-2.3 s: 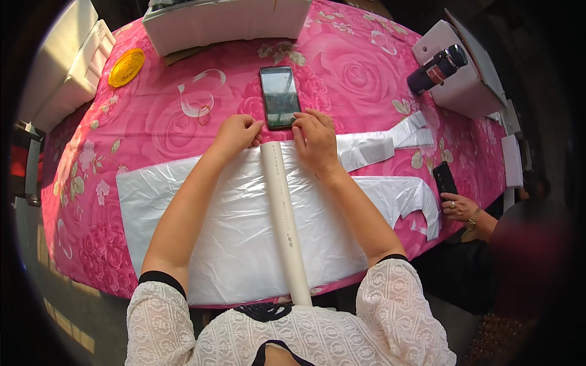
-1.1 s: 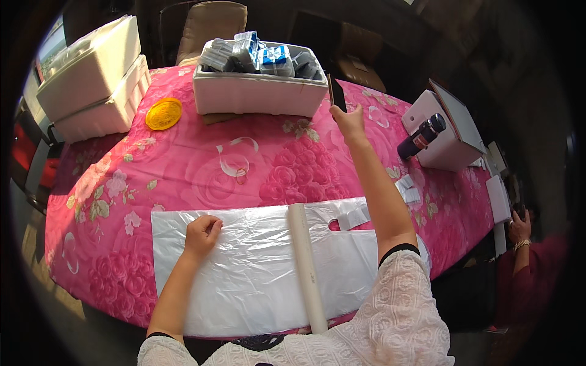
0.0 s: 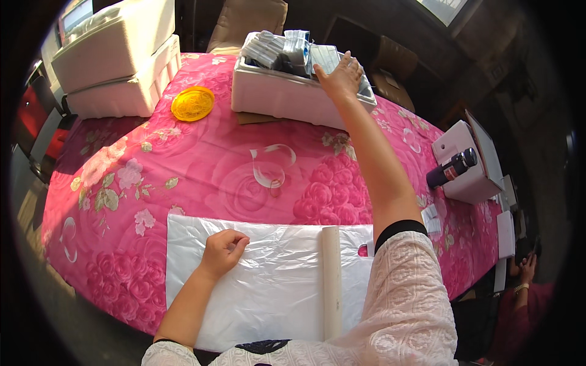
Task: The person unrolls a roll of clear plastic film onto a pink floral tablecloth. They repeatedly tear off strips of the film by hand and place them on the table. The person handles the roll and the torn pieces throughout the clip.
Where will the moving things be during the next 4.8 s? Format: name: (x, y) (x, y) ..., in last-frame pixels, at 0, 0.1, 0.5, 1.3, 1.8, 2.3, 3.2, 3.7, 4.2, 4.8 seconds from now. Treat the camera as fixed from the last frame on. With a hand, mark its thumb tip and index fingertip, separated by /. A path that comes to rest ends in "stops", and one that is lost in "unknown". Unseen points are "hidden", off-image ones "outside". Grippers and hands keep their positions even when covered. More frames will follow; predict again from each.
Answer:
off-white plastic tube: (331, 285) (331, 285) (331, 296) (321, 299) (315, 299) (331, 300) (344, 301) (345, 301) (355, 310) (338, 293)
thin translucent plastic apron: (291, 279) (291, 279) (291, 279) (291, 279) (291, 279) (291, 279) (291, 279) (312, 286) (315, 301) (281, 274)
left hand: (246, 240)/(244, 241) (244, 238)/(242, 239) (248, 242)/(246, 240) (267, 297)/(256, 269) (305, 316)/(302, 288) (330, 323)/(328, 288) (344, 324)/(349, 296) (349, 323)/(351, 296) (344, 328)/(342, 325) (201, 289)/(202, 287)
right hand: (313, 70)/(349, 55) (315, 88)/(348, 70) (315, 275)/(342, 241) (312, 301)/(329, 271) (324, 291)/(329, 271) (388, 266)/(398, 248) (427, 273)/(432, 265) (427, 271)/(428, 271) (339, 348)/(343, 336) (334, 346)/(341, 341)

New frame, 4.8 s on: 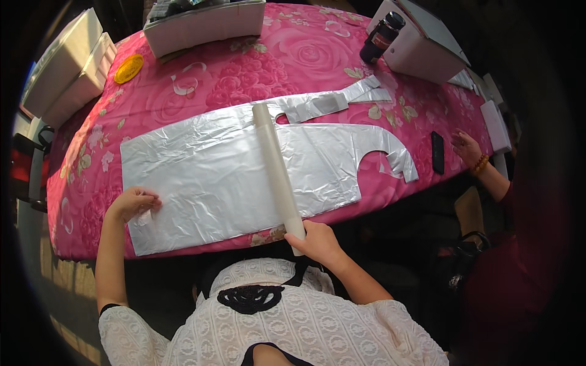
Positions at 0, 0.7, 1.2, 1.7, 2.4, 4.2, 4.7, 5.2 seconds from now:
thin translucent plastic apron: (233, 178) (210, 176) stops
left hand: (153, 199)/(156, 199) (262, 184)/(255, 158) (266, 187)/(257, 160) stops

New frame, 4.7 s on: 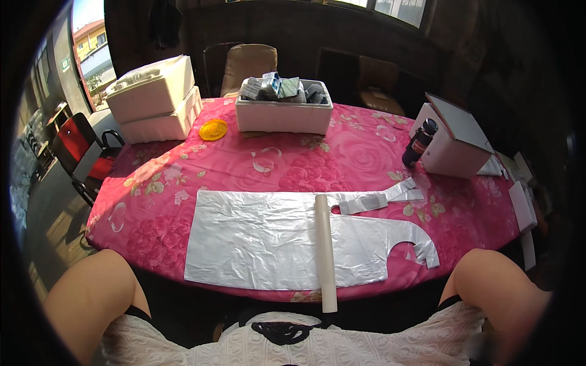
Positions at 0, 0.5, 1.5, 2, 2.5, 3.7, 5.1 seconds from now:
thin translucent plastic apron: (270, 238) (270, 238) (270, 238) (286, 236) (284, 239) (275, 240) (268, 238)

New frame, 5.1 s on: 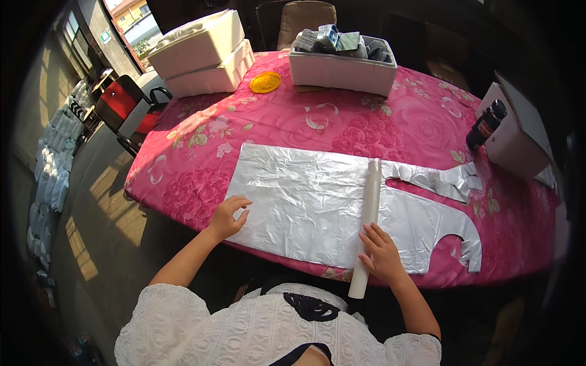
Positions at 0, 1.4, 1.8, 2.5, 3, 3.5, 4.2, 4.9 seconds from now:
off-white plastic tube: (368, 227) (299, 213) (268, 209) (242, 201) (309, 178) (328, 199) (286, 209) (299, 240)
thin translucent plastic apron: (302, 203) (292, 201) (265, 198) (243, 190) (315, 160) (334, 186) (290, 194) (312, 224)
left hand: (249, 213)/(252, 201) (239, 268)/(239, 253) (230, 216)/(226, 198) (246, 261)/(233, 246) (295, 252)/(298, 239) (315, 263)/(319, 249) (281, 245)/(284, 248) (281, 269)/(285, 272)
right hand: (361, 257)/(362, 235) (293, 241)/(283, 216) (261, 241)/(251, 217) (227, 212)/(226, 189) (293, 171)/(300, 160) (320, 191)/(320, 182) (274, 219)/(278, 215) (349, 183)/(351, 183)

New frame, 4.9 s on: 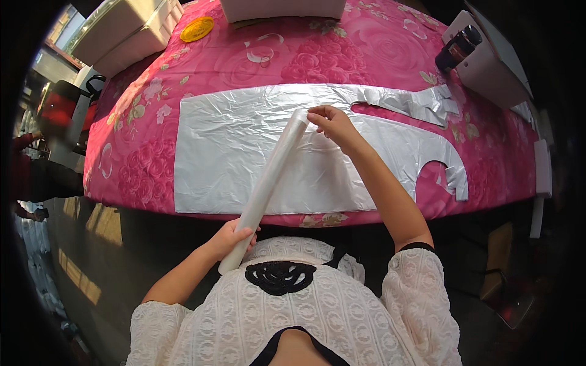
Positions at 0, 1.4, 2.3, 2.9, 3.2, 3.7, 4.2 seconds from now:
off-white plastic tube: (264, 190) (297, 153) (374, 116) (285, 103) stops
thin translucent plastic apron: (274, 169) (291, 138) (291, 150) (288, 162) (287, 165) (287, 170) (287, 150)
left hand: (252, 230)/(258, 230) (272, 167)/(279, 149) (289, 229)/(295, 187) (289, 220)/(303, 202) (276, 225)/(292, 210) (274, 205)/(282, 184) (283, 176)/(277, 143)
right hand: (307, 115)/(309, 115) (311, 92)/(314, 95) (370, 129)/(370, 108) (290, 111)/(274, 98) (304, 163)/(283, 148) (303, 194)/(290, 179) (295, 157)/(300, 167)

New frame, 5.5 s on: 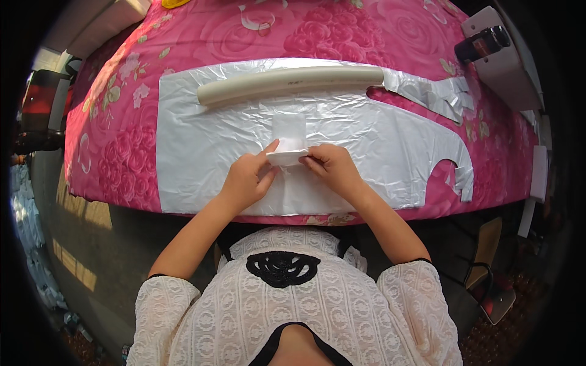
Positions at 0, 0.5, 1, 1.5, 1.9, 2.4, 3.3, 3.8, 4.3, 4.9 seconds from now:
thin translucent plastic apron: (288, 146) (289, 138) (296, 141) (295, 138) (285, 145) (236, 217) (280, 16) stops
left hand: (276, 172)/(276, 141) (273, 149)/(263, 118) (309, 171)/(289, 120) (309, 171)/(285, 117) (247, 228)/(251, 225) (240, 218)/(238, 217) (240, 31)/(239, 29) (143, 127)/(138, 116) (207, 276)/(203, 274) (219, 266)/(217, 261)
right hand: (305, 161)/(301, 156) (302, 139)/(306, 148) (302, 139)/(306, 148) (315, 151)/(324, 143) (261, 159)/(266, 124) (242, 208)/(235, 196) (304, 32)/(312, 25) (360, 197)/(358, 187) (358, 274)/(359, 272) (345, 247)/(347, 238)

